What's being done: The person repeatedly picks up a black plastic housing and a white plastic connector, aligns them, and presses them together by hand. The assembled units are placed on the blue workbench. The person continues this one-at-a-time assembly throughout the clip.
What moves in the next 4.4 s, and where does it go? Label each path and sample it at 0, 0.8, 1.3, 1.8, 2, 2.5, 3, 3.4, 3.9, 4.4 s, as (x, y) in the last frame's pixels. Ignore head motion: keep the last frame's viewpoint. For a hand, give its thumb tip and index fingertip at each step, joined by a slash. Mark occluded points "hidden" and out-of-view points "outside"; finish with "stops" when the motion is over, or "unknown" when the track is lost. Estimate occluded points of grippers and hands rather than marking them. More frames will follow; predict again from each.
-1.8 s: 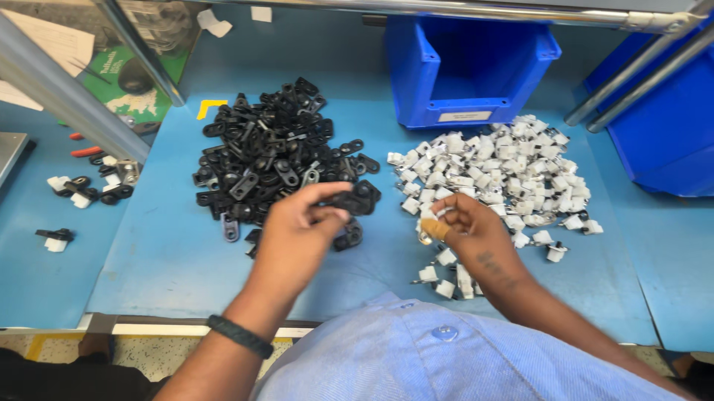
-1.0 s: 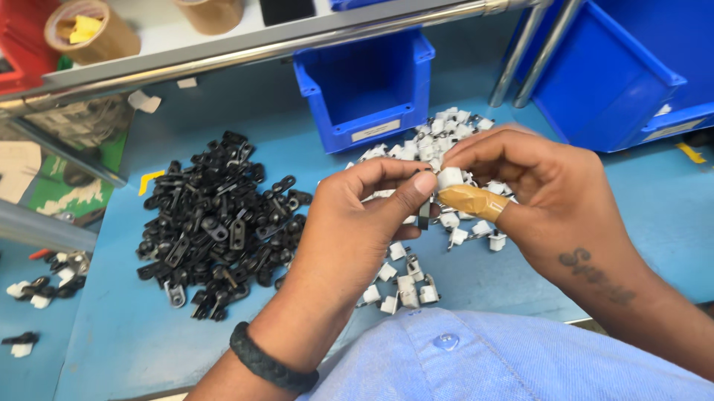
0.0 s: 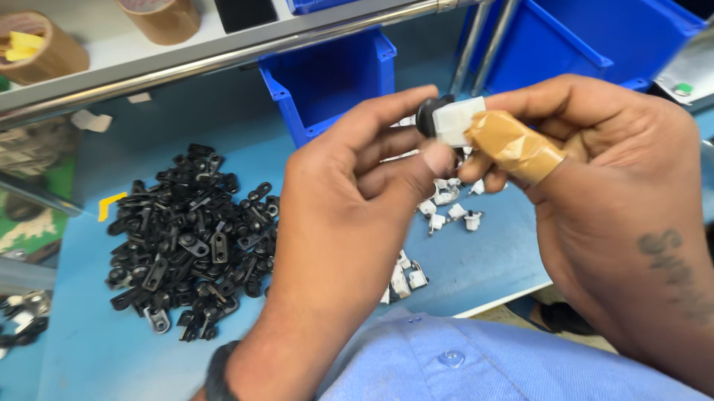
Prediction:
black plastic housing: (431, 118) (380, 203) (357, 203) (388, 242) (407, 240) (468, 263) (436, 235) (371, 204) (329, 194) (315, 209)
white plastic connector: (459, 120) (388, 192) (379, 199) (419, 241) (438, 247) (448, 318) (414, 273) (359, 245) (334, 181) (314, 196)
left hand: (445, 154)/(429, 97) (372, 228)/(389, 189) (378, 232)/(354, 184) (432, 274)/(395, 239) (448, 286)/(408, 246) (434, 308)/(466, 271) (407, 239)/(435, 222) (332, 201)/(358, 171) (304, 185)/(333, 173) (282, 202)/(304, 188)
right hand: (493, 131)/(483, 104) (431, 222)/(408, 215) (430, 239)/(413, 216) (462, 290)/(431, 236) (487, 298)/(460, 236) (499, 278)/(495, 256) (471, 258)/(465, 235) (396, 233)/(401, 205) (367, 189)/(343, 144) (462, 108)/(446, 58)

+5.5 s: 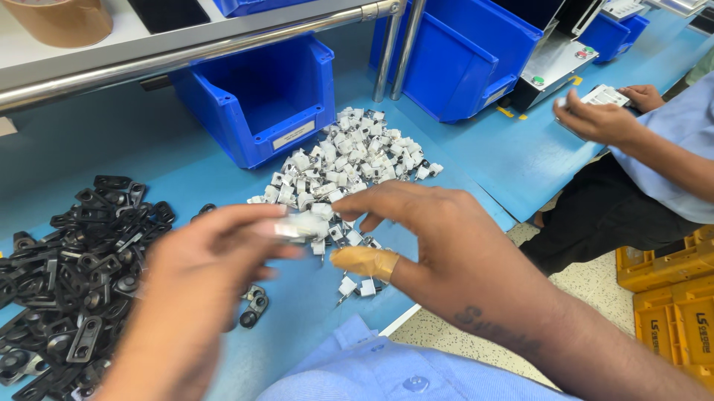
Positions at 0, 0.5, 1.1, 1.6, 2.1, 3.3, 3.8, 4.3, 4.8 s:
black plastic housing: (257, 299) (257, 299) (257, 299) (248, 298) (252, 293) (295, 265) (291, 239) (336, 231) (376, 182)
white plastic connector: hidden hidden hidden hidden (384, 246) (367, 252) (365, 253) (356, 225) (408, 163)
right hand: (343, 255)/(328, 197) (514, 150)/(489, 158) (417, 175)/(410, 174) (375, 242)/(373, 234) (387, 246)/(381, 228) (364, 262)/(359, 255) (362, 263)/(359, 255) (362, 245)/(358, 215) (424, 174)/(409, 158)

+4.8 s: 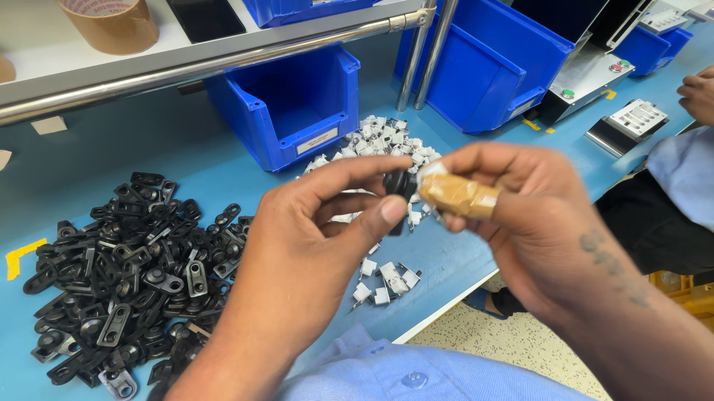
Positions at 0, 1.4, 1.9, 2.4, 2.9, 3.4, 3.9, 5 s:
black plastic housing: (398, 194) (425, 157) (402, 161) (379, 158) (363, 191) (415, 193) (404, 204) (324, 157)
white plastic connector: (431, 177) (423, 162) (401, 165) (397, 153) (388, 182) (403, 242) (401, 243) (328, 166)
left hand: (407, 209)/(406, 168) (425, 201)/(434, 130) (397, 199)/(409, 148) (411, 184)/(374, 154) (419, 195)/(384, 170) (417, 210)/(394, 201) (388, 195)/(403, 192) (292, 154)/(320, 131)
right hand: (447, 189)/(432, 172) (451, 175)/(438, 177) (436, 188)/(417, 175) (451, 194)/(418, 169) (441, 202)/(397, 181) (454, 190)/(424, 158) (435, 206)/(424, 194) (329, 206)/(339, 140)

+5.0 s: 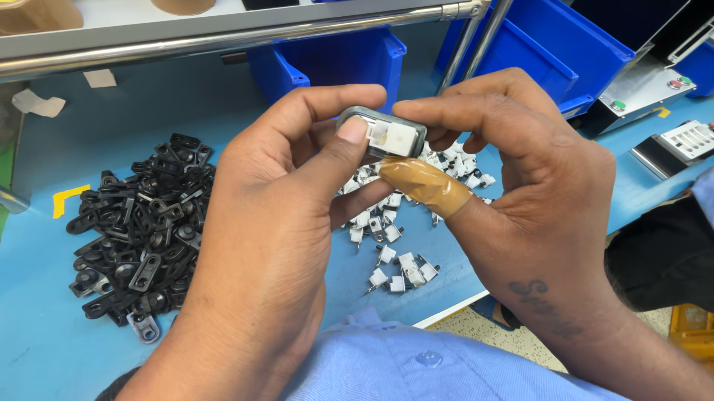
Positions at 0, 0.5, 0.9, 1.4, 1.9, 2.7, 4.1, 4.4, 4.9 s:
black plastic housing: (382, 131) (159, 238) hidden hidden hidden hidden hidden hidden hidden
white plastic connector: (393, 137) (159, 229) hidden hidden hidden hidden hidden hidden hidden
black plastic housing: hidden hidden hidden (260, 269) (331, 238) (397, 156) (425, 176) (383, 208) (252, 184)
white plastic connector: (378, 278) (378, 278) (370, 279) (379, 286) (356, 225) (428, 138) (473, 190) (427, 216) (249, 175)
left hand: (362, 121)/(388, 102) (132, 267)/(132, 255) outside (265, 284)/(265, 253) (337, 239)/(333, 224) (424, 174)/(409, 126) (458, 210)/(427, 181) (450, 240)/(422, 190) (315, 195)/(275, 164)
right hand: (388, 176)/(408, 112) (381, 228)/(376, 217) (366, 292)/(367, 274) (370, 296)/(375, 277) (361, 243)/(357, 220) (441, 163)/(430, 147) (507, 213)/(464, 183) (473, 224)/(427, 200) (351, 177)/(318, 174)

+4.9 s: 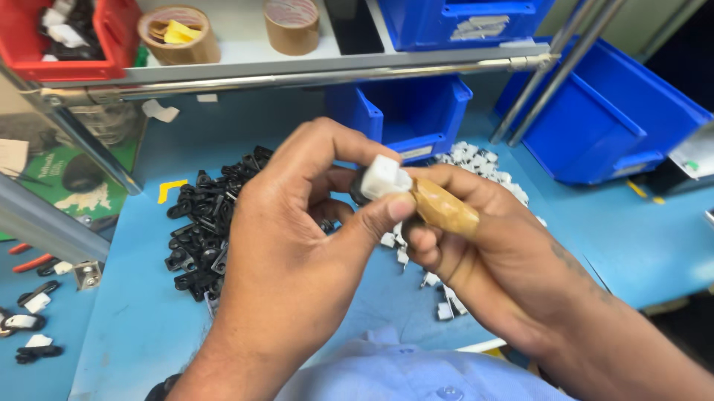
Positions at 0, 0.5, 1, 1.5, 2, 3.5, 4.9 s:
black plastic housing: (363, 187) (305, 219) (315, 241) (298, 157) (371, 165) hidden hidden
white plastic connector: (385, 179) (326, 215) (318, 287) (302, 188) (366, 169) hidden hidden
black plastic housing: hidden hidden hidden hidden hidden (365, 276) (381, 208)
left hand: (421, 199)/(396, 173) (332, 217)/(316, 206) (284, 252)/(309, 234) (269, 160)/(288, 143) (339, 173)/(351, 155) (375, 281)/(365, 275) (387, 221)/(382, 199)
right hand: (436, 189)/(402, 185) (371, 199)/(350, 173) (327, 243)/(330, 237) (337, 181)/(336, 171) (380, 195)/(372, 148) (434, 263)/(428, 257) (415, 214)/(403, 203)

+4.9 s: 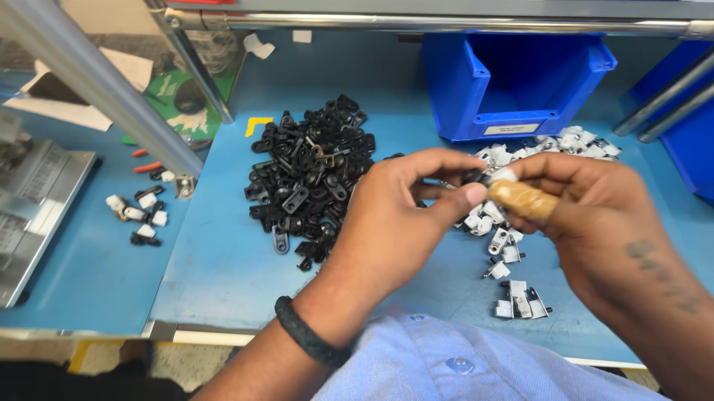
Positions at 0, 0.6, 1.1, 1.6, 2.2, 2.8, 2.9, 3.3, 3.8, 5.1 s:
black plastic housing: (474, 180) (488, 167) (459, 147) (489, 100) (593, 140) (712, 174) outside (699, 191) (647, 220) (670, 205)
white plastic connector: (502, 177) (503, 161) (472, 138) (496, 96) (608, 136) outside outside (703, 193) (613, 256) (678, 193)
left hand: (480, 195)/(477, 171) (519, 187)/(482, 133) (472, 174)/(463, 125) (485, 115)/(504, 71) (605, 163)/(580, 131) outside outside outside (648, 210)/(647, 210) (633, 174)/(657, 171)
right hand: (509, 196)/(497, 181) (535, 150)/(516, 139) (497, 123)/(463, 136) (534, 96)/(509, 110) (654, 182)/(618, 158) outside/(710, 189) outside outside/(703, 170) (662, 238)/(633, 220) (684, 240)/outside

